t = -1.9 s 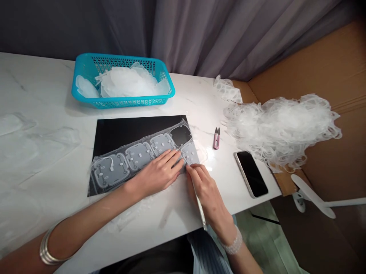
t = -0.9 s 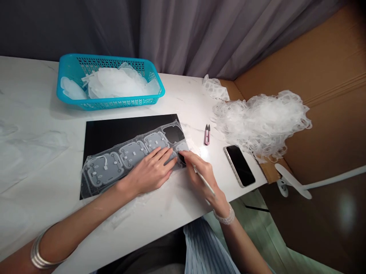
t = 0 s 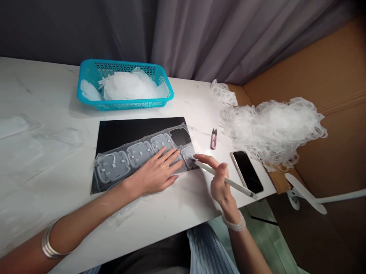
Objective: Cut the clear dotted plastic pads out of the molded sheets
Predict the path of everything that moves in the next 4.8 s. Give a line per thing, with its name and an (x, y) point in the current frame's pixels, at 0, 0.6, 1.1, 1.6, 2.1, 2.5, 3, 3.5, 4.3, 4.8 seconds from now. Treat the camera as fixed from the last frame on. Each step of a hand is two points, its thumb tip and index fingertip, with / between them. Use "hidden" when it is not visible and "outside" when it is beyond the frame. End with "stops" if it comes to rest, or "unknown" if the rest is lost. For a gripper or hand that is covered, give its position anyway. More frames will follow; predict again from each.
white craft knife: (224, 180) (173, 170) (159, 173) (161, 175) (243, 151) (188, 223) (192, 143) (194, 140) (202, 145) (214, 161)
clear molded plastic sheet: (144, 160) (146, 163) (144, 163) (145, 162) (145, 165) (137, 168) (138, 166) (143, 170) stops
clear dotted plastic pad: (162, 144) (162, 144) (162, 144) (161, 141) (207, 135) (160, 153) (166, 155) (147, 135) (152, 140) hidden
left hand: (177, 174)/(182, 161) (149, 164)/(153, 149) (149, 164)/(153, 152) (149, 165)/(152, 152) (147, 165)/(152, 149) (163, 141)/(166, 155) (161, 154)/(165, 160) (136, 125)/(146, 126) (143, 134)/(153, 134) (126, 106)/(104, 77)
right hand: (222, 163)/(196, 157) (157, 153)/(154, 152) (153, 156)/(147, 159) (153, 155)/(147, 146) (218, 137)/(215, 131) (161, 201)/(144, 174) (175, 138)/(184, 142) (168, 129)/(182, 138) (178, 128)/(189, 139) (204, 149)/(206, 154)

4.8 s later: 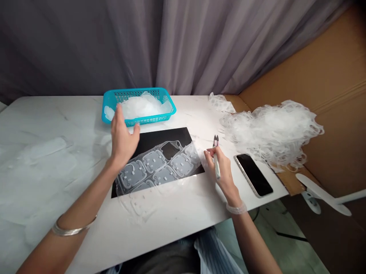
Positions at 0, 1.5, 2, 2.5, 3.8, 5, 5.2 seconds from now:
white craft knife: (217, 164) (186, 178) (184, 185) (184, 185) (225, 177) (229, 183) (225, 181)
clear molded plastic sheet: (157, 172) (152, 160) (152, 160) (153, 157) (133, 158) stops
clear dotted plastic pad: (181, 164) (181, 164) (181, 164) (177, 149) (168, 162) (166, 162) (160, 158)
left hand: (140, 122)/(124, 102) (167, 171)/(172, 161) (166, 171)/(171, 161) (164, 171)/(170, 161) (146, 147)/(173, 153) (146, 148)/(168, 149) (149, 150)/(162, 146)
right hand: (206, 153)/(209, 158) (174, 165)/(169, 162) (174, 166)/(169, 162) (173, 161)/(164, 154) (205, 151)/(202, 166) (204, 155)/(212, 168) (201, 155)/(211, 168)

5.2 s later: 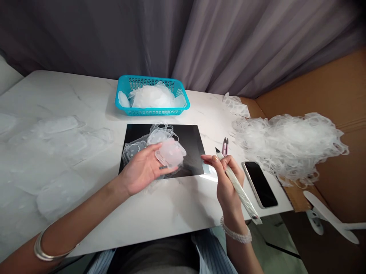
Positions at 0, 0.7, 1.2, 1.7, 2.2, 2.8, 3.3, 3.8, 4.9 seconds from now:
white craft knife: (238, 187) (165, 167) (216, 155) (229, 155) (198, 169) (192, 143) (183, 155) (183, 157) (260, 149)
clear molded plastic sheet: (144, 148) (145, 156) (159, 156) (164, 159) (157, 159) (153, 163) (155, 166) (154, 167) (149, 162)
clear dotted plastic pad: (158, 137) (161, 137) (183, 137) (197, 144) (193, 142) (169, 133) (169, 133) (169, 133) (234, 130)
left hand: (161, 144)/(173, 141) (148, 132)/(151, 129) (161, 137)/(172, 122) (180, 126)/(186, 117) (175, 153)/(179, 148) (162, 149)/(172, 140) (162, 149)/(171, 142) (161, 148)/(170, 141) (169, 137)/(177, 134)
right hand: (214, 157)/(223, 171) (163, 151)/(160, 153) (196, 136)/(203, 145) (226, 138)/(218, 142) (192, 150)/(190, 144) (178, 130)/(175, 127) (170, 142)/(166, 140) (171, 144)/(167, 144) (252, 132)/(253, 126)

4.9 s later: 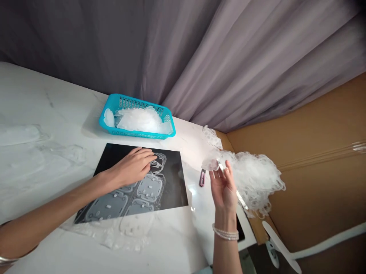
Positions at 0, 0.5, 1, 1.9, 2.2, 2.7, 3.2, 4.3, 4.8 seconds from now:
white craft knife: (232, 185) (227, 195) (213, 196) (200, 188) (199, 195) (212, 193) (188, 193) (172, 160) (209, 162)
clear molded plastic sheet: (126, 194) (137, 209) (137, 209) (137, 209) (137, 209) (137, 209) (137, 209) (133, 195) (147, 184)
clear dotted plastic pad: (212, 164) (158, 171) (153, 173) (163, 169) (156, 172) (154, 170) (155, 170) hidden hidden
left hand: (152, 164)/(160, 160) (147, 149)/(167, 158) (139, 149)/(162, 157) (139, 154)/(155, 158) (136, 155)/(156, 161) (134, 153)/(155, 158) (150, 182)/(158, 159) (121, 159)/(122, 151) (145, 147)/(145, 147)
right hand: (226, 169)/(226, 162) (241, 184)/(200, 172) (193, 171)/(194, 184) (177, 168)/(188, 177) (180, 171)/(186, 183) (197, 169)/(199, 180) (161, 184)/(175, 188) (160, 158)/(170, 157) (199, 152)/(203, 155)

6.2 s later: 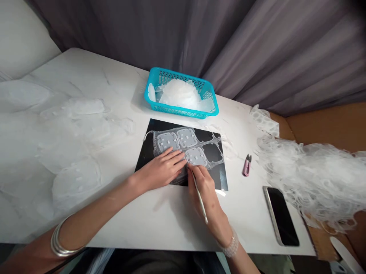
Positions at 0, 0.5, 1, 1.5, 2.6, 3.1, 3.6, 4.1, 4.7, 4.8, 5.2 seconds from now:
white craft knife: (200, 196) (193, 198) (308, 214) (263, 207) (243, 200) (250, 180) (200, 135) (284, 160) (206, 167) (205, 167) (197, 170)
clear dotted plastic pad: (196, 157) (196, 156) (260, 167) (209, 170) (190, 168) (181, 67) hidden hidden hidden hidden hidden
left hand: (181, 169)/(187, 163) (179, 170)/(187, 163) (178, 170)/(187, 163) (194, 170)/(199, 161) (179, 149)/(198, 157) (172, 92)/(181, 68) (172, 136)/(181, 124) (185, 157)/(189, 143) (183, 164)/(185, 151) stops
right hand: (191, 174)/(184, 166) (190, 170)/(183, 157) (272, 175)/(280, 171) (234, 172)/(235, 162) (249, 175)/(212, 166) (257, 160)/(222, 156) (201, 120)/(188, 124) (289, 146)/(266, 142) (190, 151)/(187, 152) (189, 151)/(186, 153) (186, 153)/(184, 156)

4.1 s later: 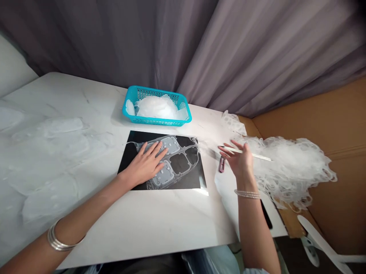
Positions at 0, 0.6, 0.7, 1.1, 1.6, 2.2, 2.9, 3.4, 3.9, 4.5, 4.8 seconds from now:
white craft knife: (246, 153) (181, 167) (181, 167) (175, 172) (175, 177) (244, 166) (212, 174) (185, 174) (203, 189) (196, 188) (197, 192)
clear dotted plastic pad: (170, 145) (170, 145) (170, 145) (170, 145) (166, 146) (214, 148) (163, 164) (165, 165) (158, 161) (154, 163) (154, 165)
left hand: (164, 163)/(169, 149) (162, 169)/(164, 157) (162, 169)/(164, 157) (162, 168)/(162, 157) (161, 169)/(162, 157) (160, 168)/(164, 155) (175, 161)/(175, 156) (175, 166)/(177, 159) (167, 155)/(169, 153) (161, 155)/(161, 152) (159, 156)/(158, 152)
right hand: (247, 141)/(232, 140) (167, 155)/(165, 157) (166, 156)/(164, 158) (164, 157)/(163, 161) (165, 158)/(158, 152) (231, 145)/(231, 144) (192, 152)/(188, 160) (179, 161)/(183, 165) (175, 163)/(193, 172) (171, 159)/(190, 172) (171, 161)/(191, 174)

